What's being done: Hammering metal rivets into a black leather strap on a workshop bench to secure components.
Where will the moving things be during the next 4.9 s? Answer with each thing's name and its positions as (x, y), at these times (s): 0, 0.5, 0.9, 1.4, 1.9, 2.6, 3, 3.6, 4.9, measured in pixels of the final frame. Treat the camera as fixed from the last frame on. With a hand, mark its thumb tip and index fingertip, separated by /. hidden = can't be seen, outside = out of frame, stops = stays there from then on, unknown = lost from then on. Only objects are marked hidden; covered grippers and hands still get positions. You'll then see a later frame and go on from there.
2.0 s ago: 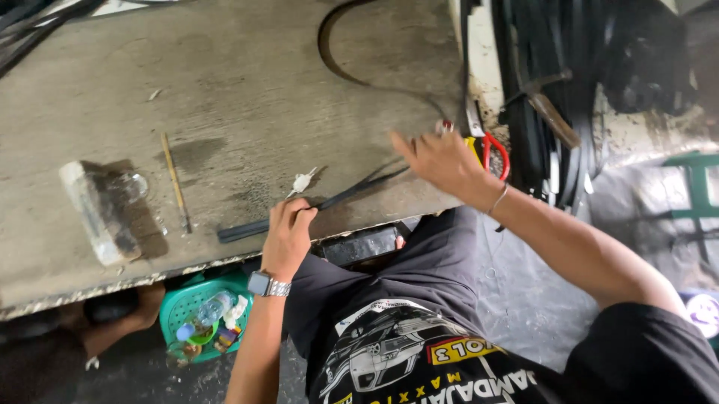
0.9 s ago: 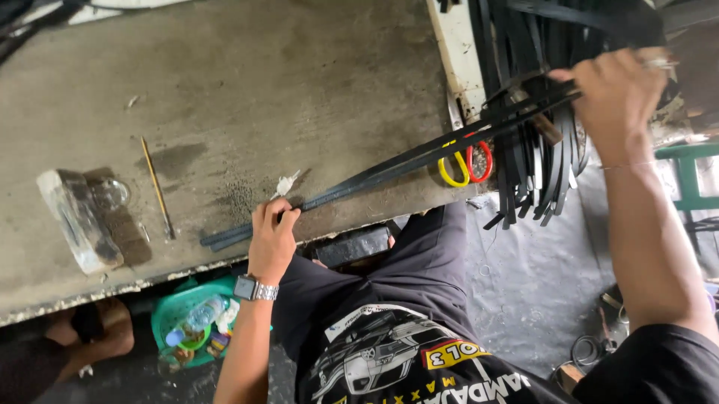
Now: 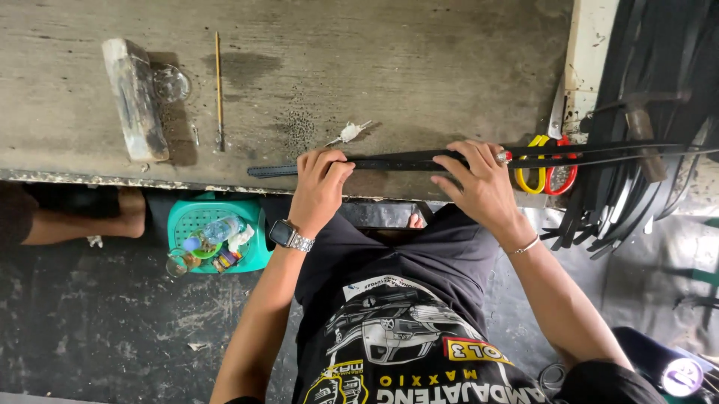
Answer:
black leather strap pair: (472, 158) (465, 160) (459, 155) (445, 156) (443, 156) (442, 157) (444, 156) (441, 157) (409, 164)
left hand: (350, 167)/(350, 171) (352, 169)/(352, 162) (351, 168)/(352, 160) (349, 169)/(351, 160) (345, 171)/(347, 161) (339, 171)/(342, 161) (359, 171)/(366, 157) (388, 166)/(390, 156) (257, 179)/(254, 174)
right hand: (436, 174)/(437, 158) (444, 169)/(440, 165) (439, 158)/(436, 157) (447, 157)/(445, 153) stops

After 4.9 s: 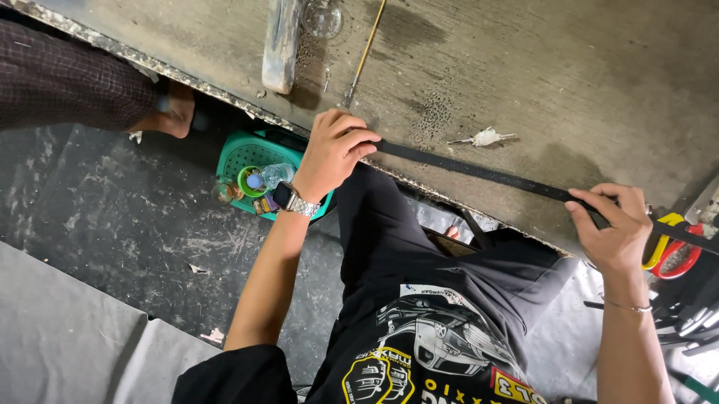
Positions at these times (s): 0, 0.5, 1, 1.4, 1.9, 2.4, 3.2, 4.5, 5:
left hand: (377, 146)/(378, 139) (378, 144)/(378, 139) (379, 146)/(379, 139) (379, 146)/(380, 140) (376, 147)/(377, 140) (376, 146)/(379, 140) (413, 155)/(415, 139) (432, 156)/(428, 151) (435, 154)/(432, 147)
right hand: (570, 198)/(575, 193) (571, 198)/(576, 193) (572, 198)/(577, 193) (573, 198)/(578, 192) (570, 199)/(577, 193) (567, 199)/(563, 187) (470, 171)/(461, 170) (373, 104)/(370, 99) (253, 233)/(238, 261)

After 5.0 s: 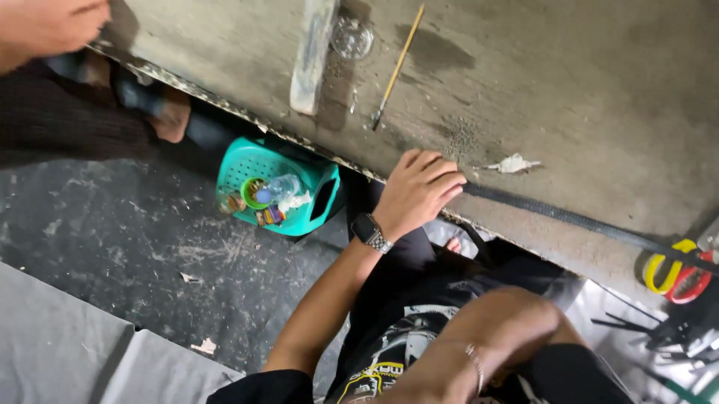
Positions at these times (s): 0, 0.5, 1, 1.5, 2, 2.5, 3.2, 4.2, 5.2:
black leather strap pair: (573, 220) (566, 217) (505, 201) (539, 212) (610, 236) (595, 231) (591, 229) (604, 233) (620, 241)
thin wooden brush: (398, 67) (398, 67) (398, 67) (474, 75) (546, 195) (522, 195) (522, 197) (539, 207) (553, 211)
right hand: (369, 340)/(342, 361) (335, 211)/(323, 217) (409, 78)/(389, 73) (481, 90)/(476, 78) (535, 195)/(540, 197) (519, 197)/(522, 199) (514, 195)/(519, 199) (525, 206)/(528, 209) (527, 205)/(530, 209)

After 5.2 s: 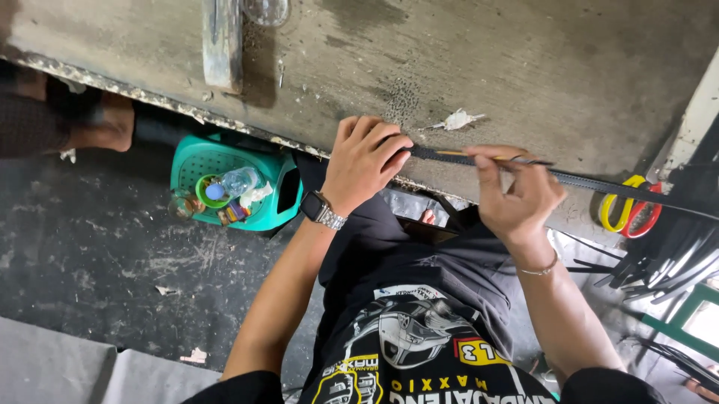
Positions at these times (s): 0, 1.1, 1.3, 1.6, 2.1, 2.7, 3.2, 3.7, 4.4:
black leather strap pair: (562, 177) (516, 167) (556, 177) (557, 172) stops
thin wooden brush: (494, 157) (560, 142) (493, 166) (484, 170) (493, 173) (495, 173) (493, 173) (525, 171) (501, 164)
left hand: (408, 147)/(408, 144) (411, 148)/(411, 144) (413, 147)/(412, 145) (414, 147)/(413, 143) (414, 147)/(413, 143) (418, 149)/(420, 143) (458, 155)/(457, 151) stops
right hand: (465, 153)/(470, 158) (542, 154)/(543, 154) (472, 161)/(475, 153) (473, 161)/(470, 156) (473, 166)/(469, 159) (477, 165)/(470, 160) (485, 163)/(480, 155) (511, 163)/(495, 167) (483, 158)/(481, 163)

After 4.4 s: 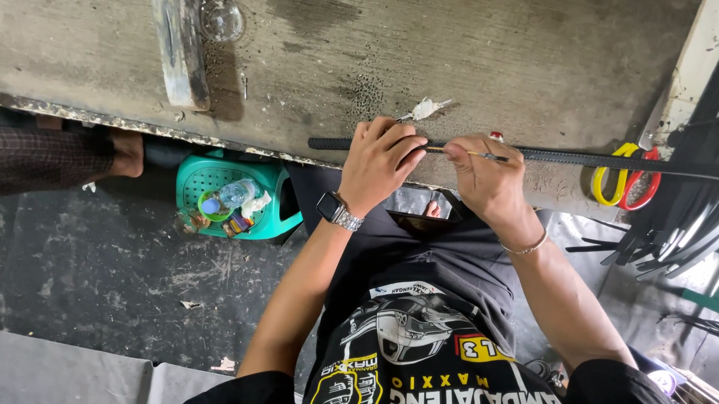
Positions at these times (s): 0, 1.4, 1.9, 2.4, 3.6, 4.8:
black leather strap pair: (528, 155) (529, 153) (530, 153) (543, 152) (563, 154) (565, 154)
thin wooden brush: (465, 151) (511, 148) (506, 136) (527, 138) (524, 168) (495, 185)
left hand: (423, 148)/(422, 147) (426, 145)/(423, 141) (426, 143)/(424, 143) (428, 145)/(425, 141) (431, 145)/(428, 139) (462, 152)/(465, 141)
right hand: (445, 147)/(447, 153) (447, 144)/(448, 146) (448, 143)/(453, 149) (462, 142)/(465, 144) (490, 144)/(488, 144) (492, 151)/(482, 154)

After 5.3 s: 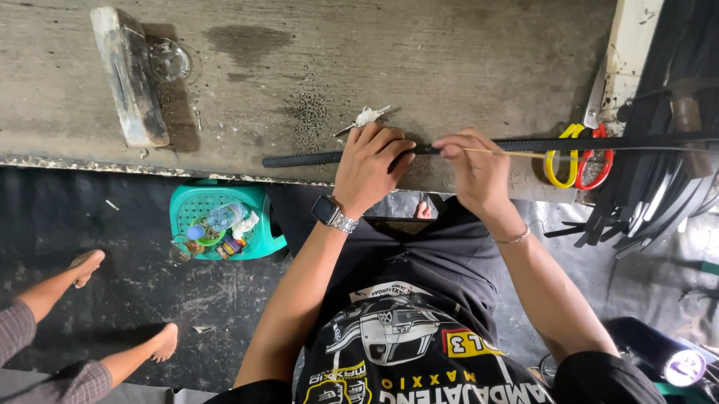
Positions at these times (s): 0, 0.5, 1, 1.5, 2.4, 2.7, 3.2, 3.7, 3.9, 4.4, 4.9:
black leather strap pair: (500, 146) (487, 147) (483, 146) (503, 146) (472, 146) (484, 147) (517, 146) (523, 145) (530, 145) (525, 145) (517, 145)
thin wooden brush: (515, 154) (477, 138) (446, 163) (491, 140) (499, 125) (470, 176) (469, 177) (470, 174) (476, 176) (517, 139) (497, 142)
left hand: (414, 150)/(412, 147) (413, 152)/(409, 147) (413, 151)/(407, 148) (414, 151)/(410, 148) (412, 151)/(412, 148) (414, 151)/(413, 147) (414, 152)/(413, 147) (441, 152)/(440, 146) stops
right hand: (448, 146)/(437, 141) (424, 147)/(426, 140) (410, 150)/(408, 148) (443, 145)/(444, 142) (487, 129)/(475, 127) (451, 151)/(449, 145) (452, 150)/(451, 147) (456, 149)/(452, 146) (461, 146)/(458, 137) (462, 143)/(453, 148) (449, 142)/(447, 148)

